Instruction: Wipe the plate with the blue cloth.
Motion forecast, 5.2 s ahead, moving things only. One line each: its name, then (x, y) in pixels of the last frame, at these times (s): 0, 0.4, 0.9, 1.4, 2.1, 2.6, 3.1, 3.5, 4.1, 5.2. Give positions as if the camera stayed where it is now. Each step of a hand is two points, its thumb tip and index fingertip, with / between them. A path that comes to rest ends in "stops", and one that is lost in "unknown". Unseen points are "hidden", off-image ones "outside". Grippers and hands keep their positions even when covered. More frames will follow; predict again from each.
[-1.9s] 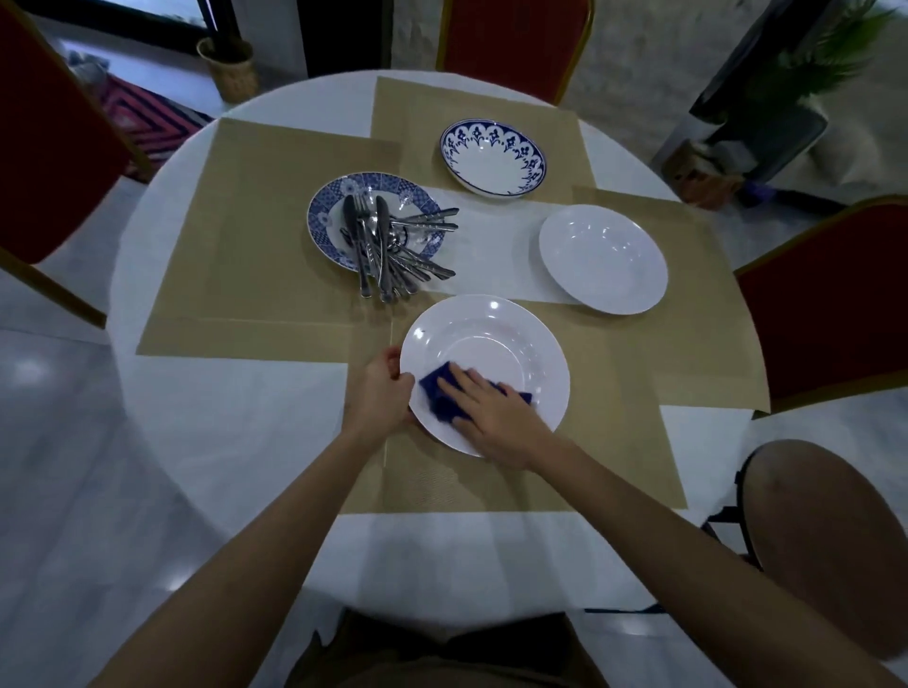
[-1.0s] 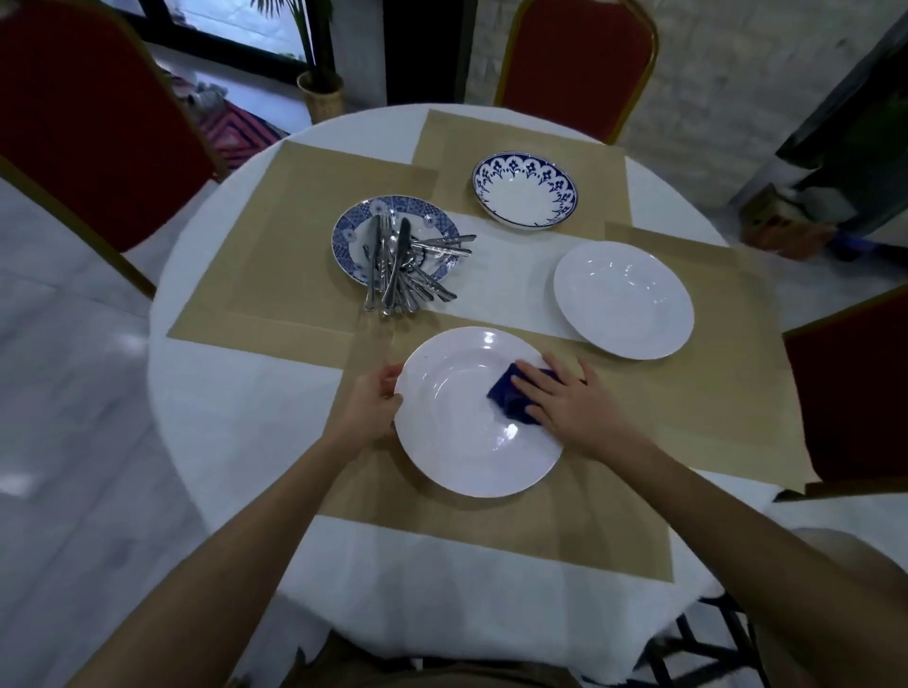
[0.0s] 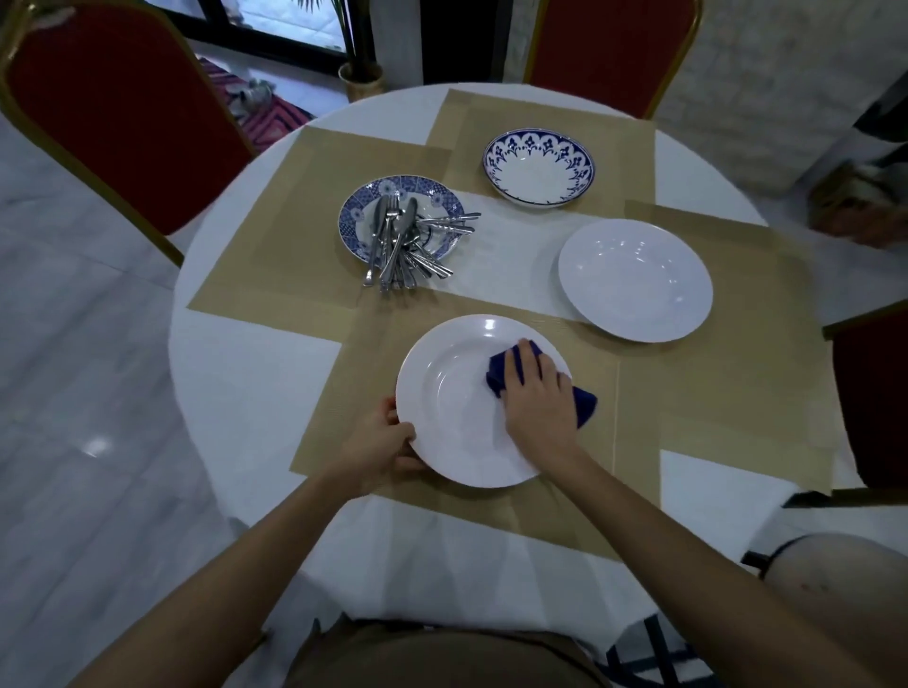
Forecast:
white dinner plate: (484, 400) (486, 402) (485, 405) (486, 404) (513, 338) (518, 309) (536, 323) (475, 266) (501, 296) (508, 311)
blue cloth: (522, 374) (428, 432) (522, 358) (540, 430) (593, 307) (591, 219) (512, 241) (565, 290) (571, 231) (617, 284)
left hand: (418, 435)/(416, 402) (398, 382)/(414, 366) (402, 371)/(413, 356) (401, 372)/(408, 356) (476, 351)/(473, 345) (422, 231)/(458, 241) (469, 239)/(510, 248) (395, 223)/(426, 215) (407, 247)/(428, 249) (415, 250)/(446, 260)
right hand: (516, 407)/(520, 368) (428, 444)/(415, 416) (518, 380)/(514, 367) (521, 447)/(518, 422) (583, 319)/(570, 292) (598, 229)/(587, 198) (507, 240)/(498, 210) (560, 306)/(563, 269) (579, 228)/(567, 198) (631, 283)/(614, 266)

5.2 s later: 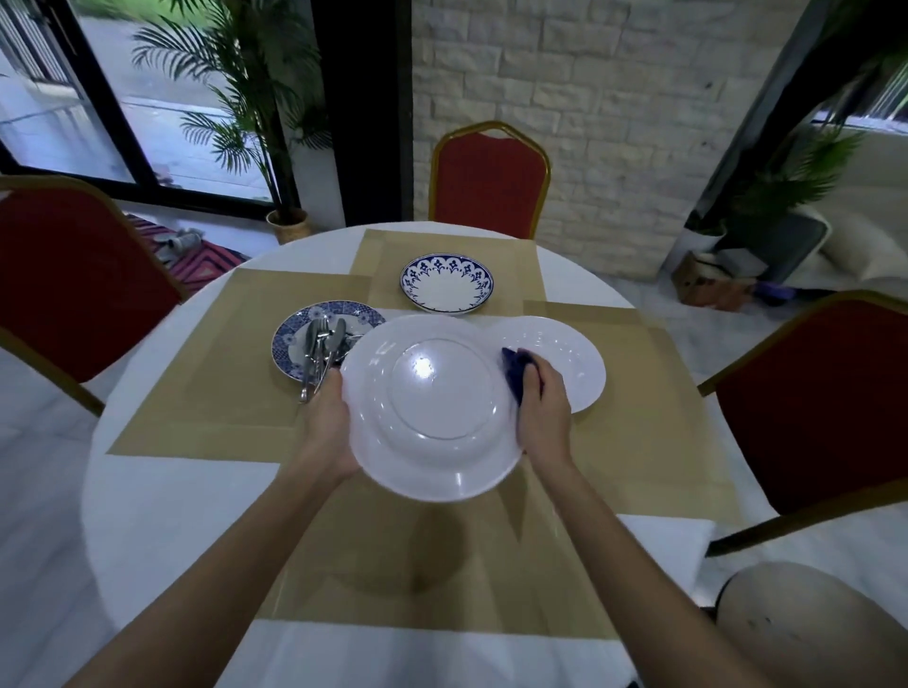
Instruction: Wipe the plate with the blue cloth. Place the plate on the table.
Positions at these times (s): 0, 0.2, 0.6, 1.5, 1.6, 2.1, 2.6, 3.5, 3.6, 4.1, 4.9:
white dinner plate: (433, 406) (454, 460) (437, 398) (431, 488) (431, 490) (429, 502) (403, 509) (333, 470) stops
blue cloth: (515, 370) (517, 362) (486, 373) (617, 460) (635, 494) (635, 539) stops
white dinner plate: (553, 362) (553, 362) (553, 362) (553, 362) (553, 362) (553, 362) (553, 362) (567, 349) (576, 347) (644, 355) (559, 347)
left hand: (343, 365)/(372, 369) (391, 380)/(415, 387) (372, 360)/(400, 401) (365, 446)/(382, 447) (364, 448)/(380, 451) (371, 468)/(370, 468) (335, 479)/(338, 463) (489, 383)/(478, 371) (498, 382)/(489, 371) (584, 379)/(579, 367) (406, 291)/(405, 288)
right hand: (527, 367)/(513, 355) (500, 370)/(492, 357) (465, 409)/(460, 372) (621, 424)/(627, 427) (641, 456)/(645, 468) (658, 510)/(674, 493) (490, 499)/(474, 475) (599, 376)/(602, 362) (609, 377)/(603, 361) (684, 385)/(686, 371) (483, 292)/(482, 295)

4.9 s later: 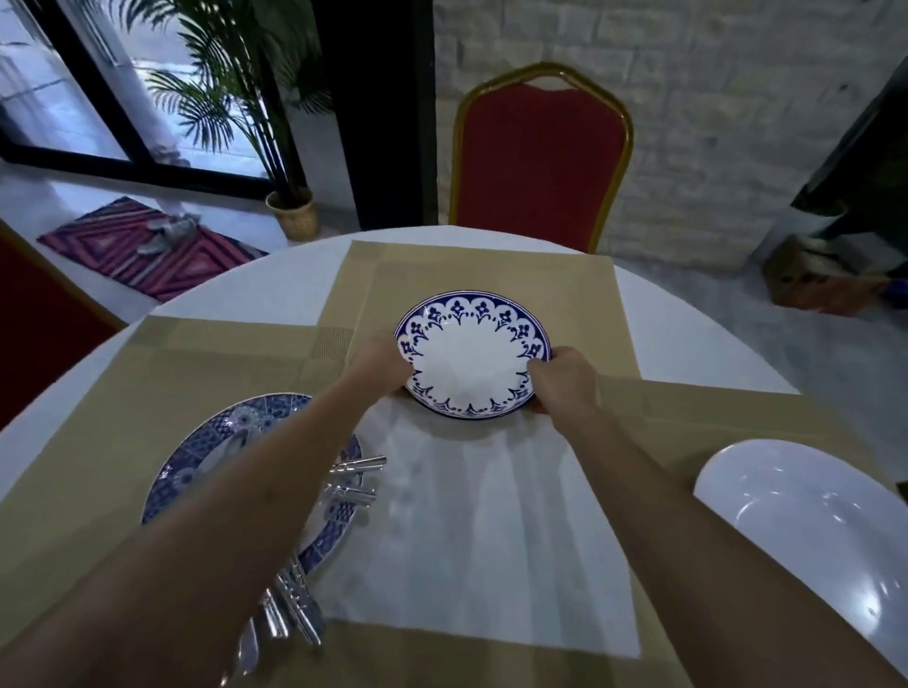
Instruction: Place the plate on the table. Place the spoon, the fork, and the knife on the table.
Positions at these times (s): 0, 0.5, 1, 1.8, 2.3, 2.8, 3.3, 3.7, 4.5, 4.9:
white bowl with blue pattern: (471, 355) (469, 294) stops
blue-rimmed floral plate: (248, 482) (248, 482) (248, 482) (158, 465) (115, 479) (123, 472) stops
pile of silver cutlery: (295, 567) (295, 567) (295, 567) (115, 527) (21, 568) (49, 541) (55, 531) (55, 520) (20, 524) (39, 517)
left hand: (402, 367)/(402, 356) (412, 302)/(409, 293) (227, 369)/(227, 361) (25, 492)/(59, 448) outside (74, 539)/(101, 512) (15, 498)/(37, 478) (45, 511)/(61, 493) (98, 555)/(102, 559) (50, 570)/(35, 587)
right hand: (533, 368)/(530, 367) (527, 308)/(523, 308) (414, 423)/(404, 423) (238, 453)/(243, 441) (203, 494)/(204, 491) (185, 536)/(187, 530) (125, 553)/(151, 545) (155, 564)/(144, 584) (79, 567)/(56, 580) (149, 506)/(159, 514)

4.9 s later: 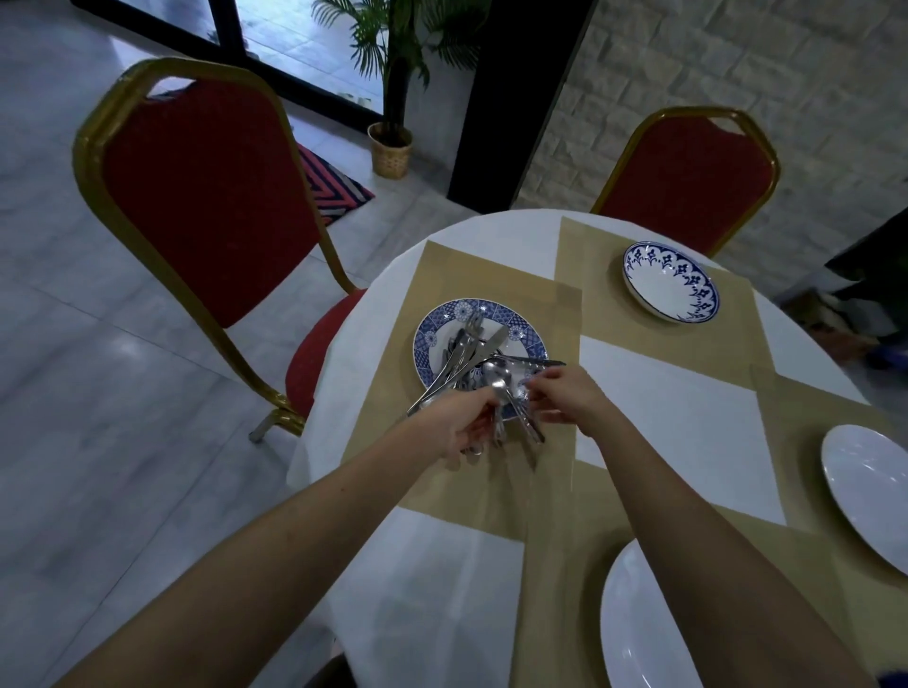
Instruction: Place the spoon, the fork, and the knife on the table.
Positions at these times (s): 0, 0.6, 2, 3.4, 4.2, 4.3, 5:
silver spoon: hidden hidden (425, 378) (456, 394) (650, 576) (694, 611) outside
silver fork: hidden hidden hidden (525, 390) (779, 571) (821, 615) outside
left hand: (506, 405)/(502, 413) (498, 403)/(501, 403) (430, 377)/(433, 382) (458, 391)/(464, 396) (642, 569)/(651, 580) (686, 603)/(692, 613) outside
right hand: (529, 382)/(524, 389) (534, 385)/(545, 378) (465, 407)/(483, 415) (524, 394)/(537, 410) (763, 600)/(770, 593) (807, 651)/(814, 642) outside

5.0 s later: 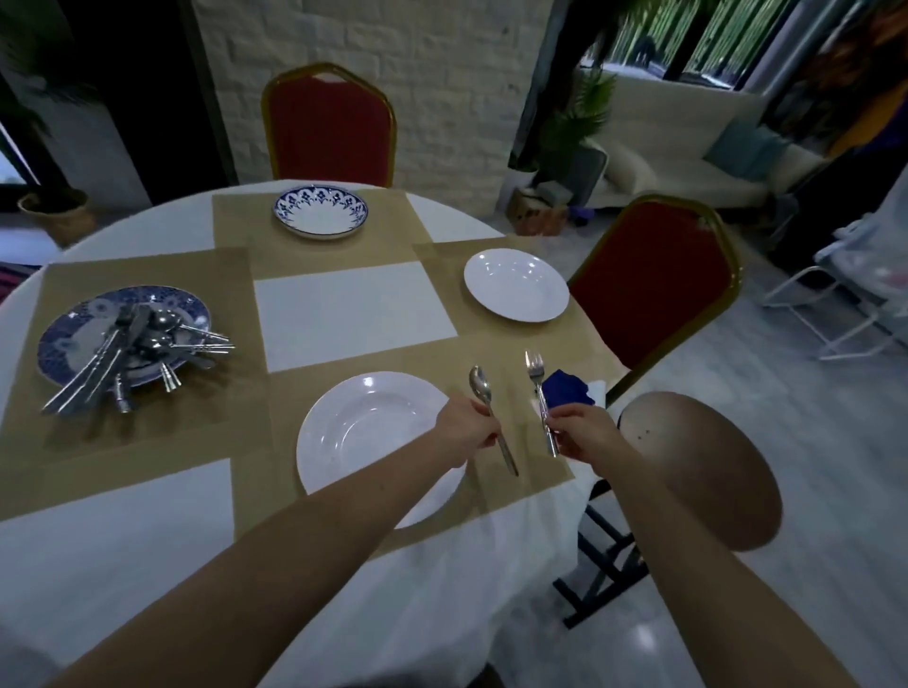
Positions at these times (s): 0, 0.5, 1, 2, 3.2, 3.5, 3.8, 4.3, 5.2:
silver spoon: (492, 417) (482, 425) (471, 424) (459, 416) stops
silver fork: (542, 401) (529, 406) (518, 417) (487, 420) stops
left hand: (499, 427)/(499, 429) (493, 421)/(483, 407) (511, 471)/(489, 440) (483, 465)/(475, 437) (385, 425)/(379, 398) (246, 444)/(227, 431) (148, 445)/(121, 455) (130, 465)/(100, 448) (128, 468)/(103, 454)
right hand: (549, 426)/(546, 420) (546, 423)/(545, 418) (537, 438)/(537, 432) (510, 433)/(506, 436) (471, 377)/(462, 380) (365, 357)/(354, 358) (223, 343)/(220, 351) (92, 350)/(105, 362) (110, 340)/(125, 344)

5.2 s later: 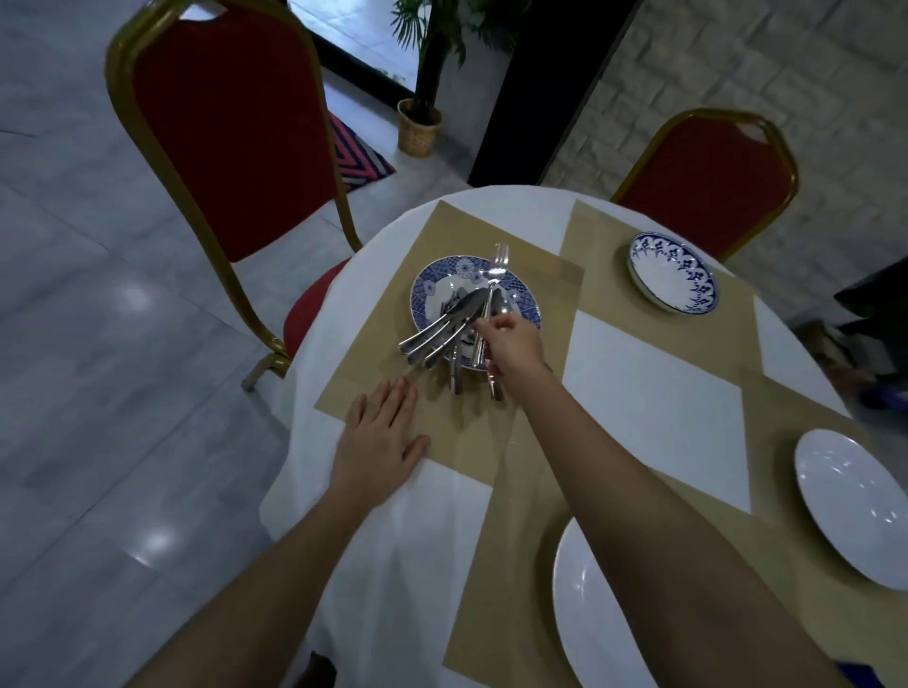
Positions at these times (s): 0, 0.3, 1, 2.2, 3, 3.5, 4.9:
silver table knife: hidden hidden hidden (509, 310) (820, 609) (785, 656) (795, 667)
silver fork: (491, 295) (512, 346) (478, 318) hidden hidden hidden hidden
left hand: (423, 438)/(405, 402) (428, 434)/(410, 385) (422, 444)/(403, 403) (421, 445)/(399, 412) (556, 663)/(493, 602) (563, 671)/(508, 599) (558, 661)/(520, 589)
right hand: (476, 320)/(482, 330) (494, 351)/(505, 365) (479, 336)/(485, 338) (533, 334)/(529, 346) (822, 647)/(799, 640) outside outside

